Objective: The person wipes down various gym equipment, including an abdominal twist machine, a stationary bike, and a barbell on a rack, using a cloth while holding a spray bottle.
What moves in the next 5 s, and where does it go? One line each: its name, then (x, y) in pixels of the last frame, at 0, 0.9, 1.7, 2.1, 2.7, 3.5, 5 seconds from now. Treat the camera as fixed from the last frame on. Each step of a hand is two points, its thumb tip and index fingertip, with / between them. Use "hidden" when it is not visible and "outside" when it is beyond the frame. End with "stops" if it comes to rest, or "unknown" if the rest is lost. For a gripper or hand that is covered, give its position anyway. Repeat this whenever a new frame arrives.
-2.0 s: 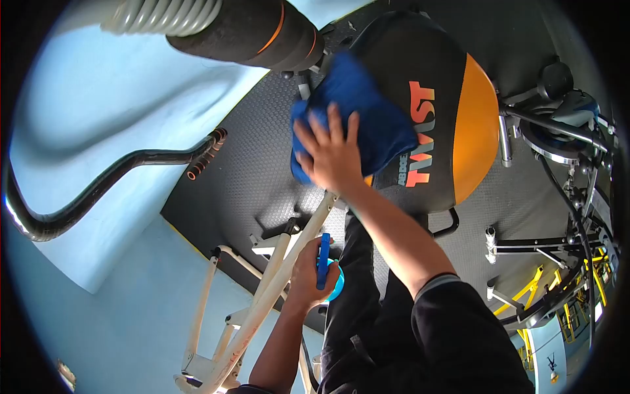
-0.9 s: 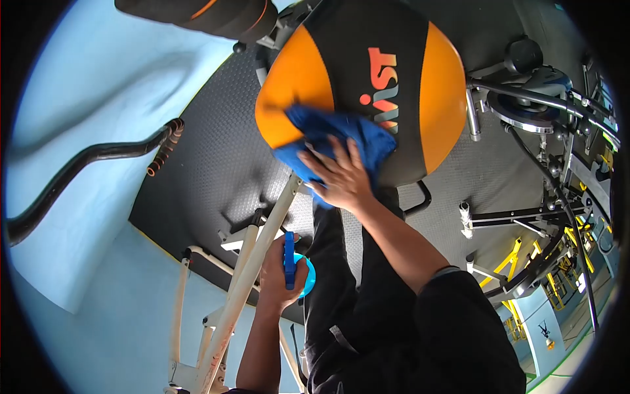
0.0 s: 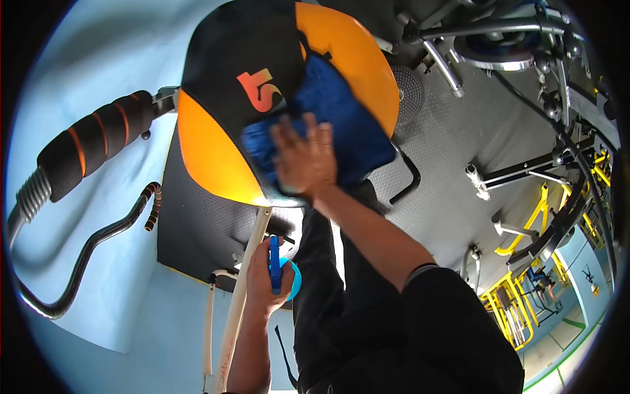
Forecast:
blue and gray cloth: (325, 128) (394, 144) outside outside hidden hidden (121, 208)
blue spray bottle: (282, 273) (289, 295) (237, 228) (253, 228) (208, 304) (254, 364) (211, 326)
left hand: (285, 266)/(277, 243) (300, 288)/(281, 253) (242, 218)/(229, 195) (259, 218)/(244, 195) (212, 291)/(177, 254) (251, 357)/(218, 337) (210, 323)/(199, 309)
right hand: (284, 167)/(274, 140) (400, 128)/(404, 129) outside outside unknown

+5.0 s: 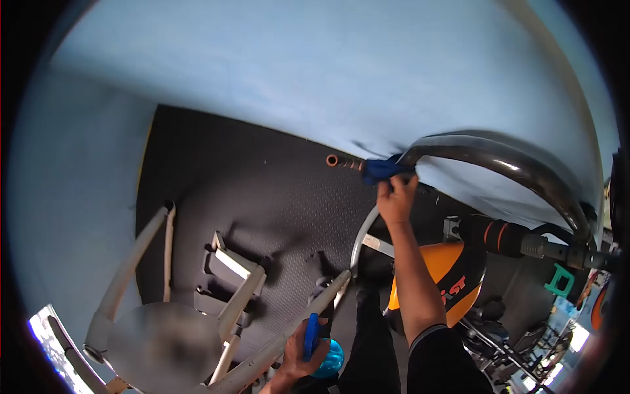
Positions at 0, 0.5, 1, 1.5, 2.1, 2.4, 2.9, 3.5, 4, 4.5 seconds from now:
blue and gray cloth: (386, 170) (353, 185) (343, 307) outside outside outside outside outside outside outside
blue spray bottle: (321, 349) (317, 342) (315, 371) outside outside outside outside outside outside outside
left hand: (326, 346)/(318, 320) (327, 347)/(307, 320) (330, 366)/(326, 336) outside outside outside outside outside outside outside
right hand: (385, 182)/(390, 174) (353, 193)/(357, 188) (352, 325)/(359, 318) outside outside outside outside outside outside outside

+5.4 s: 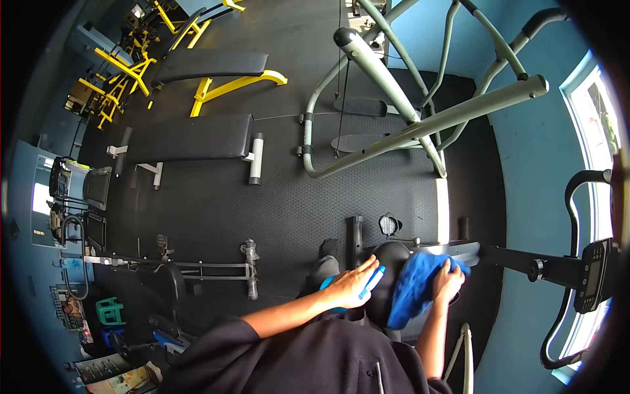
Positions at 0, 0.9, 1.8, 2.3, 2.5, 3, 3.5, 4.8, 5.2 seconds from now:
blue and gray cloth: (419, 282) (385, 261) (391, 270) (397, 305) (380, 304) (429, 296) (434, 310) (449, 254) (420, 233)
blue spray bottle: (349, 290) (302, 302) (314, 284) (325, 290) (334, 293) (372, 318) (453, 312) (464, 235) (463, 229)
left hand: (367, 292)/(378, 262) (314, 298)/(306, 272) (327, 289)/(343, 265) (335, 298)/(353, 276) (342, 299)/(364, 281) (379, 321)/(401, 300) (466, 312)/(479, 295) (473, 231)/(469, 217) (472, 232)/(467, 215)
right hand: (448, 260)/(458, 268) (386, 247)/(406, 242) (361, 271)/(375, 250) (393, 317)/(408, 310) (400, 308)/(395, 302) (419, 303)/(411, 290) (436, 311)/(425, 306) (430, 259)/(432, 248) (425, 251)/(427, 241)

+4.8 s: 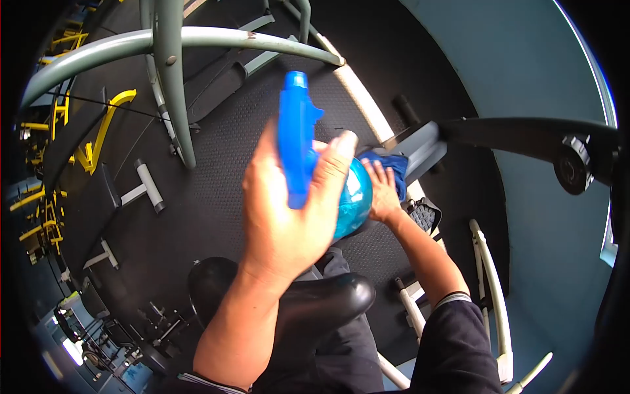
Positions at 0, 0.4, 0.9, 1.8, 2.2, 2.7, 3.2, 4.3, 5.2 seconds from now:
blue and gray cloth: (386, 171) (320, 163) (373, 169) (318, 185) (305, 190) (353, 155) (397, 131) (376, 139) (403, 128)
blue spray bottle: (325, 172) (321, 154) (314, 215) (298, 215) (290, 203) (296, 204) (298, 177) (338, 151) (337, 150)
left hand: (350, 148)/(319, 110) (355, 147)/(316, 109) (354, 220)/(360, 185) (333, 212)/(336, 187) (318, 198)/(323, 187) (328, 203)/(329, 186) (321, 180)/(315, 162) (356, 158)/(348, 131) (357, 165)/(349, 131)
right hand: (356, 195)/(352, 177) (342, 187)/(340, 168) (360, 198)/(364, 175) (309, 204)/(308, 200) (295, 209)/(298, 208) (347, 173)/(347, 179) (387, 148)/(390, 148) (364, 153)/(365, 159) (385, 135)/(391, 131)

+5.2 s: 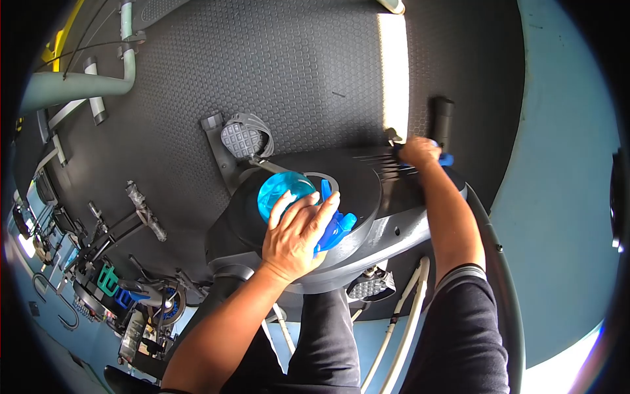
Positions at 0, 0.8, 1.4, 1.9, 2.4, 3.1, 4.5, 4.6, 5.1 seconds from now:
blue and gray cloth: (425, 156) (400, 184) (378, 235) (366, 253) (426, 228) (277, 270) (439, 223) (428, 229) (404, 214)
blue spray bottle: (300, 205) (300, 205) (307, 214) (312, 217) (318, 214) (401, 288) (408, 289) (403, 285) (391, 279)
left hand: (322, 235)/(336, 194) (322, 232)/(333, 193) (325, 226)/(338, 189) (325, 220)/(344, 195) (324, 218)/(343, 194) (386, 276)/(420, 296) (387, 290)/(409, 288) (381, 290)/(400, 287) (368, 272)/(382, 294)
right hand: (397, 149)/(408, 145) (396, 202)/(399, 195) (361, 249)/(389, 232) (354, 258)/(393, 244) (414, 241)/(428, 237) (263, 279)/(275, 267) (440, 231)/(425, 218) (436, 236)/(427, 218) (394, 219)/(403, 209)

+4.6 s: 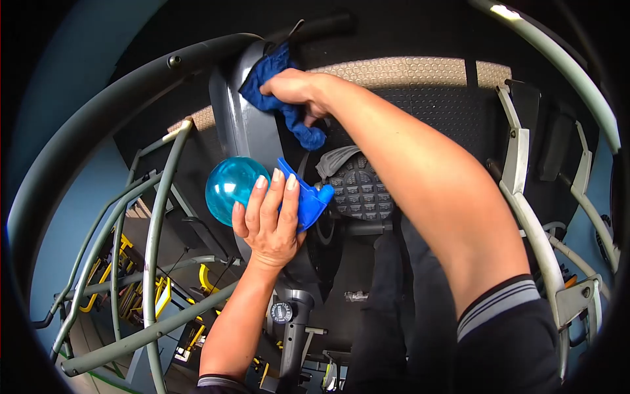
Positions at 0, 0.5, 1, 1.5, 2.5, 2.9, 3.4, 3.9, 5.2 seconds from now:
blue and gray cloth: (279, 91) (309, 98) (327, 125) (328, 121) (343, 201) (346, 223) (333, 200) hidden (340, 242)
blue spray bottle: (261, 194) (262, 205) (264, 198) (267, 194) (279, 202) (275, 201) (279, 205) (278, 205) (272, 200)
left hand: (295, 211)/(291, 181) (295, 208)/(306, 209) (318, 230)/(304, 206) (307, 211)/(307, 201) (291, 211)/(299, 189) (291, 211)/(296, 191) (293, 210)/(303, 189) (293, 211)/(303, 188) (297, 214)/(303, 187)
right hand: (264, 90)/(276, 89) (306, 120)/(304, 101) (323, 135)/(318, 134) (327, 134)/(320, 134) (340, 190)/(336, 191) (345, 198)/(340, 201) (334, 199)/(327, 195) (333, 196)/(326, 185) (329, 258)/(327, 247)

